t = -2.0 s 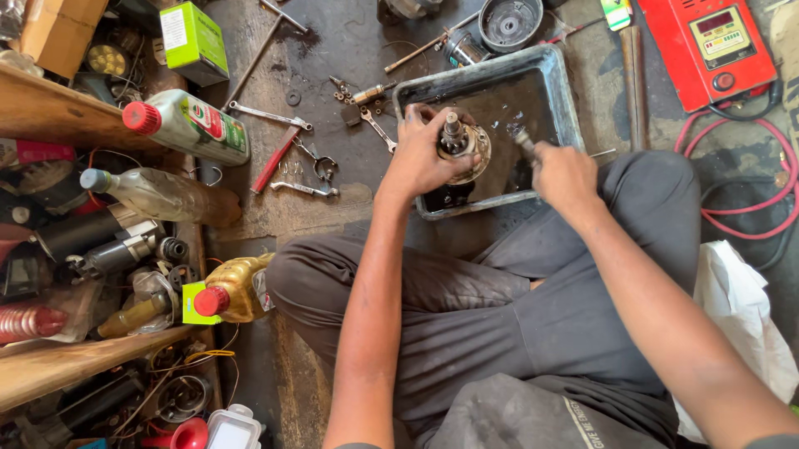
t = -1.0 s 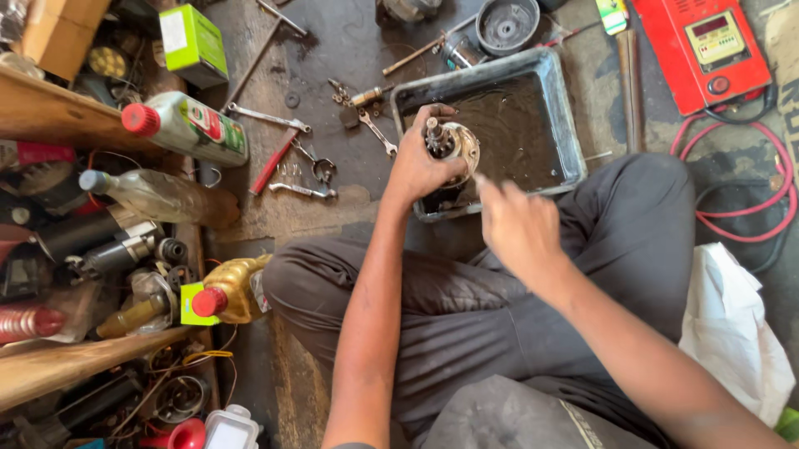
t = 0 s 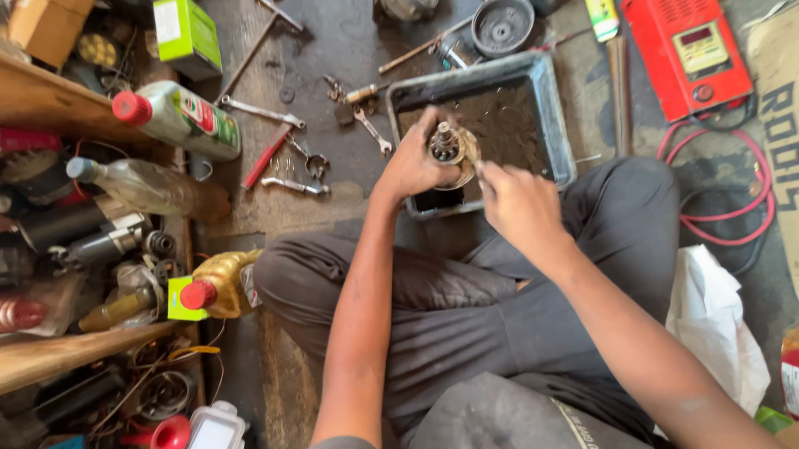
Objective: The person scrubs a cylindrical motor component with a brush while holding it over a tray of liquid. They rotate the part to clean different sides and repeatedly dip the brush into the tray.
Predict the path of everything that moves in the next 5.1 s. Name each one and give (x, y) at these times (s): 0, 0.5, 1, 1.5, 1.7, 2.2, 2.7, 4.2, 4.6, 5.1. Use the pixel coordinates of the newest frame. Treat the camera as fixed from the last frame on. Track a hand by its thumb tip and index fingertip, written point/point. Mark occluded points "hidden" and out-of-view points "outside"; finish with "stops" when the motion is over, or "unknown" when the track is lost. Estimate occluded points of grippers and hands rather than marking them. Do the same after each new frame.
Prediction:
toothbrush: (479, 167) (524, 148) (474, 146) (467, 182) (473, 176) (478, 180) (516, 166) (486, 175) (479, 185) (484, 176)
left hand: (460, 171)/(453, 122) (459, 166)/(426, 123) (462, 180)/(449, 136) (451, 168)/(447, 136) (453, 172)/(446, 138) (461, 169)/(444, 123) (468, 172)/(443, 123) (467, 194)/(462, 146) (464, 183)/(462, 130) (445, 186)/(460, 148)
right hand: (491, 184)/(491, 173) (534, 166)/(531, 157) (483, 178)/(479, 167) (478, 193)/(472, 175) (478, 195)/(475, 184) (496, 193)/(494, 174) (525, 176)/(524, 170) (496, 196)/(495, 190) (490, 198)/(484, 182) (490, 191)/(489, 188)

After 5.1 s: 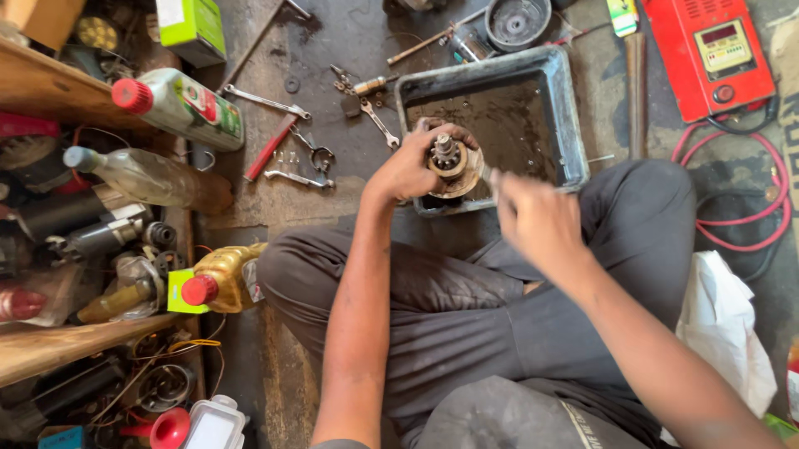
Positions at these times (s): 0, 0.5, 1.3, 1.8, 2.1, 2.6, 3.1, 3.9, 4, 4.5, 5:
starter motor armature with pinion gear: (452, 163) (451, 157) (456, 151) (468, 149) (461, 151) (455, 162) (448, 162) (452, 153) stops
toothbrush: (492, 177) (533, 141) (492, 197) (491, 160) (487, 161) (527, 144) (513, 168) (493, 194) (503, 159) (529, 159) (484, 161)
left hand: (450, 186)/(467, 147) (470, 175)/(460, 134) (469, 166)/(464, 126) (476, 174)/(470, 124) (477, 170)/(470, 133) (455, 184)/(438, 133) (461, 183)/(451, 133) (470, 179)/(463, 135) (470, 172)/(459, 128) (469, 175)/(460, 130) (477, 168)/(450, 119)
right hand: (497, 192)/(496, 189) (533, 167)/(535, 156) (506, 201)/(500, 188) (498, 189)/(498, 178) (498, 187)/(496, 179) (530, 160)/(532, 152) (521, 192)/(521, 179) (496, 193)/(492, 179) (503, 189)/(501, 176) (536, 171)/(539, 167) (489, 183)/(487, 168)

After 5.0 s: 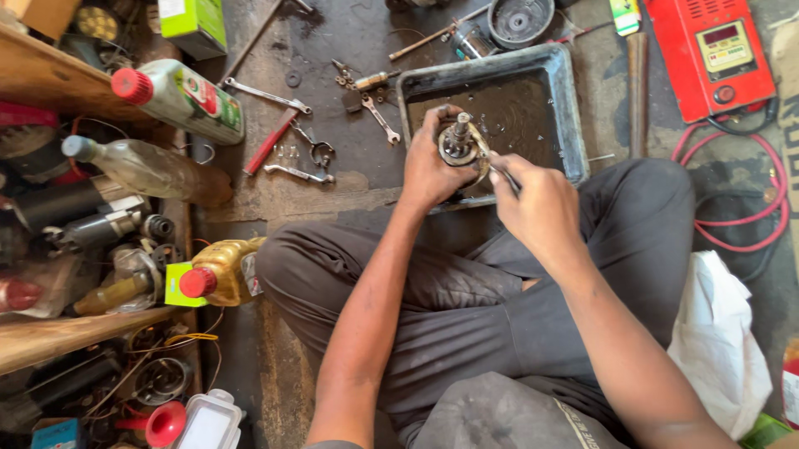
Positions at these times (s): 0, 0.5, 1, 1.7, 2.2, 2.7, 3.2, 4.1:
starter motor armature with pinion gear: (461, 146) (469, 154) (462, 159) (470, 139) (464, 156) (461, 162) (466, 159) (486, 111)
toothbrush: (491, 156) (505, 178) (544, 138) (505, 173) (488, 166) (486, 175) (488, 160) (537, 143)
left hand: (482, 163)/(456, 112) (480, 167)/(463, 91) (489, 170)/(454, 123) (485, 171)/(461, 109) (483, 174)/(457, 115) (484, 183)/(461, 119) (486, 185)/(458, 133) (505, 121)/(488, 83)
right hand: (495, 179)/(494, 164) (503, 184)/(500, 165) (550, 160)/(549, 150) (503, 193)/(502, 176) (490, 192)/(486, 174) (488, 193)/(485, 175) (498, 186)/(496, 165) (539, 158)/(542, 145)

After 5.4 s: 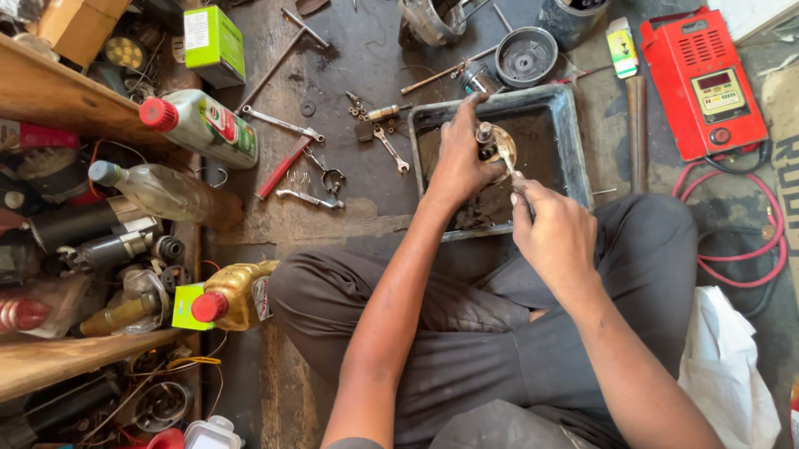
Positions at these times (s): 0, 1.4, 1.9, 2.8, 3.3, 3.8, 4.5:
starter motor armature with pinion gear: (493, 148) (483, 133) (473, 143) (513, 165) (498, 178) (503, 166) (491, 169)
toothbrush: (514, 175) (506, 139) (495, 139) (564, 174) (537, 192) (530, 165) (539, 183)
left hand: (502, 162)/(482, 92) (500, 153)/(492, 94) (488, 163)/(481, 104) (513, 190)/(520, 126) (511, 181)/(505, 126) (516, 174)/(488, 152) (488, 200)/(469, 149)
right hand: (512, 178)/(510, 161) (507, 162)/(507, 145) (494, 163)/(497, 153) (564, 187)/(570, 175) (535, 196)/(531, 185) (536, 177)/(532, 162) (547, 190)/(546, 182)

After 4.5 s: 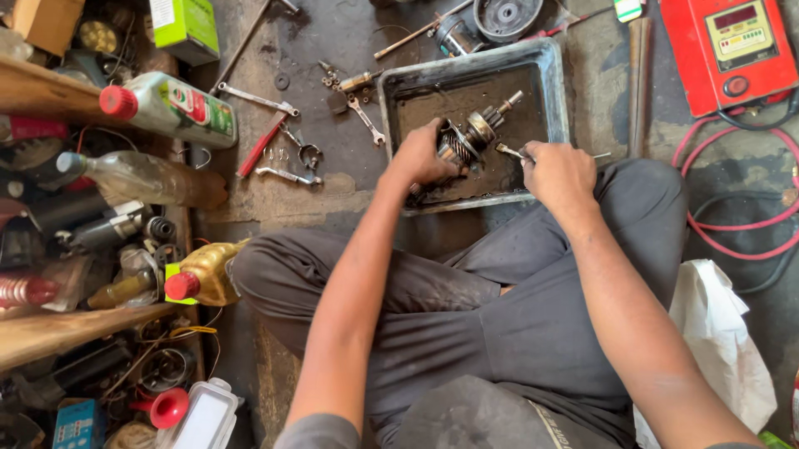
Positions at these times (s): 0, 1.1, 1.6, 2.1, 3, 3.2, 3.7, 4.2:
starter motor armature with pinion gear: (467, 140) (459, 130) stops
toothbrush: (516, 153) (469, 141) (473, 145) (479, 131) (473, 137) (471, 132) (471, 135) (485, 150)
left hand: (463, 174)/(444, 118) (465, 160)/(428, 107) (463, 169)/(425, 108) (459, 165)/(441, 101) (462, 165)/(451, 103) (460, 166)/(449, 104) stops
right hand: (524, 161)/(524, 152) (483, 157)/(475, 139) (486, 160)/(475, 143) (494, 147)/(490, 132) (481, 147)/(482, 137) (483, 153)/(483, 146) (482, 150)/(486, 145) (497, 158)/(494, 154)

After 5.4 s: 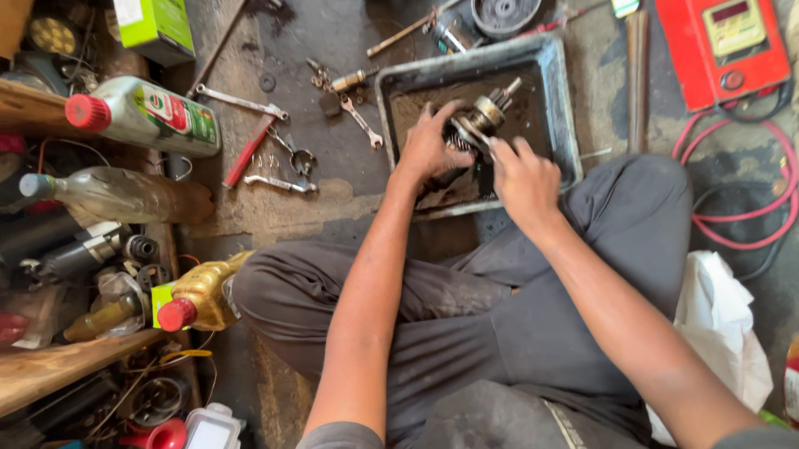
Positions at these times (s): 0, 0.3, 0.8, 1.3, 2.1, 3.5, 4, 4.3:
toothbrush: (483, 138) (506, 143) (509, 155) (489, 143) (510, 155) (506, 141) (513, 148) (515, 159)
left hand: (469, 163)/(457, 97) (472, 161)/(459, 99) (466, 161)/(456, 109) (469, 164)/(458, 107) (468, 174)/(459, 107) (474, 174)/(462, 100) (478, 178)/(472, 107) (472, 172)/(459, 101)
right hand: (499, 159)/(493, 142) (516, 160)/(521, 154) (518, 164)/(521, 157) (506, 166)/(501, 156) (524, 163)/(527, 158) (513, 152)/(510, 140) (519, 156)/(524, 150) (525, 174)/(530, 168)

